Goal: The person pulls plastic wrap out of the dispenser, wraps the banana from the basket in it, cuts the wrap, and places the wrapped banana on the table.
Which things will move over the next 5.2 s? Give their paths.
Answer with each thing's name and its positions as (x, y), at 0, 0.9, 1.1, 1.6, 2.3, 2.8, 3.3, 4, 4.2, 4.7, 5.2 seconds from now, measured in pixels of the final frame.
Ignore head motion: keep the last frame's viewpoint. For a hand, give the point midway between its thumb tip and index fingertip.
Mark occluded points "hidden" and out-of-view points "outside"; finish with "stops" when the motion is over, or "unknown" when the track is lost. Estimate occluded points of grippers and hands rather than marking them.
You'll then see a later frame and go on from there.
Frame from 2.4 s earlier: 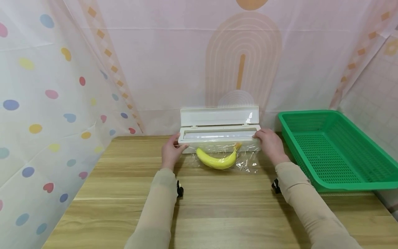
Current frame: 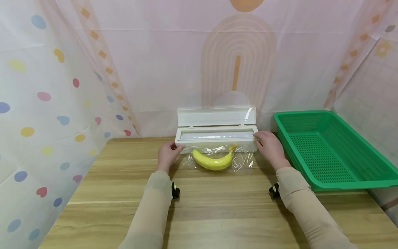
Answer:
clear plastic wrap sheet: (218, 156) (218, 156) (218, 156) (216, 156) (217, 157) (217, 158) (218, 160) (220, 163) (220, 164) (219, 163) (217, 161)
left hand: (173, 145) (176, 141) (177, 141) (177, 143) (177, 144) (176, 148) (178, 156) (183, 166) (183, 167) (183, 166) (179, 164)
right hand: (244, 138) (240, 144) (238, 145) (238, 146) (242, 147) (242, 148) (243, 148) (241, 152) stops

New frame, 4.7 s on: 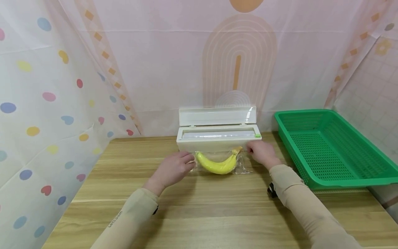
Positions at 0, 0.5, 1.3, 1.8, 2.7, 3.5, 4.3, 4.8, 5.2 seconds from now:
clear plastic wrap sheet: (221, 162) (218, 160) (217, 158) (214, 157) (215, 161) (217, 165) (220, 175) stops
left hand: (185, 165) (181, 163) (181, 159) (197, 156) (199, 162) (203, 177) (197, 164) (201, 152) (202, 147)
right hand: (242, 152) (239, 151) (229, 146) (211, 157) (211, 163) (215, 171) (221, 174) (227, 156) (226, 152)

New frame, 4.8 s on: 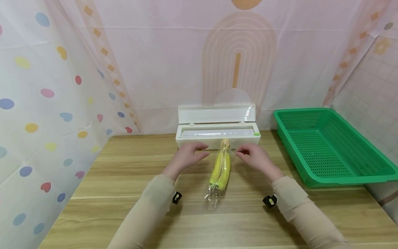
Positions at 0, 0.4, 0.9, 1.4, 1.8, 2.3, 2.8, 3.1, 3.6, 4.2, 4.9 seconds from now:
yellow banana bunch: (221, 170) (221, 170) (221, 170) (222, 170) (221, 172) (220, 175) (219, 176) (219, 178) stops
left hand: (200, 150) (202, 145) (207, 146) (213, 146) (212, 148) (211, 151) (209, 153) (209, 154) (207, 155) (205, 158) (206, 160)
right hand: (226, 154) (225, 150) (222, 148) (218, 148) (216, 149) (215, 150) (214, 152) (214, 154) (212, 155) (215, 154) (215, 151)

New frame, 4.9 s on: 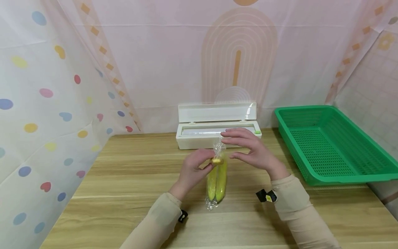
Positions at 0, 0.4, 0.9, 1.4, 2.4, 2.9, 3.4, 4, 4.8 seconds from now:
right hand: (216, 150) (212, 154) (216, 157) (216, 162) (212, 168) (212, 168) (223, 159) (220, 158) (216, 163)

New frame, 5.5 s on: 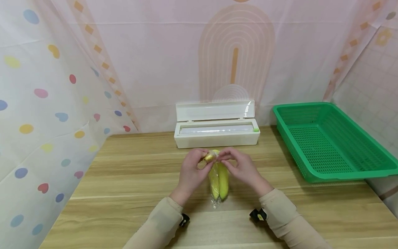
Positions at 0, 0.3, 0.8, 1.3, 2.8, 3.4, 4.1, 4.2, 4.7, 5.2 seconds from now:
yellow banana bunch: (220, 176) (220, 176) (220, 176) (220, 176) (223, 168) (223, 166) (214, 152) (211, 148) (203, 139) (208, 140)
clear plastic wrap sheet: (218, 177) (218, 177) (218, 177) (218, 176) (219, 170) (218, 169) (210, 157) (208, 153) (202, 144) (208, 145)
left hand: (202, 159) (205, 160) (202, 159) (201, 159) (199, 152) (198, 154) (184, 148) (180, 147) (171, 144) (181, 151)
right hand: (211, 158) (210, 157) (208, 157) (209, 155) (212, 154) (207, 155) (211, 149) (212, 149) (210, 154) (214, 145)

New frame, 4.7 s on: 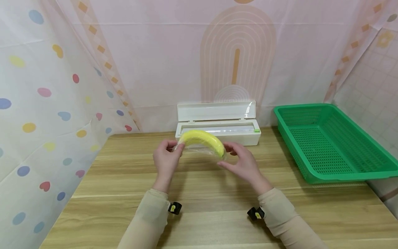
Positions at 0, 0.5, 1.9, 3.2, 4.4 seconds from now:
yellow banana bunch: (205, 139) (209, 141) (210, 168) stops
clear plastic wrap sheet: (203, 145) (209, 145) (208, 170) stops
left hand: (172, 144) (182, 151) (207, 152) (203, 154) (206, 154)
right hand: (211, 154) (215, 145) (210, 153) (213, 156) (219, 152)

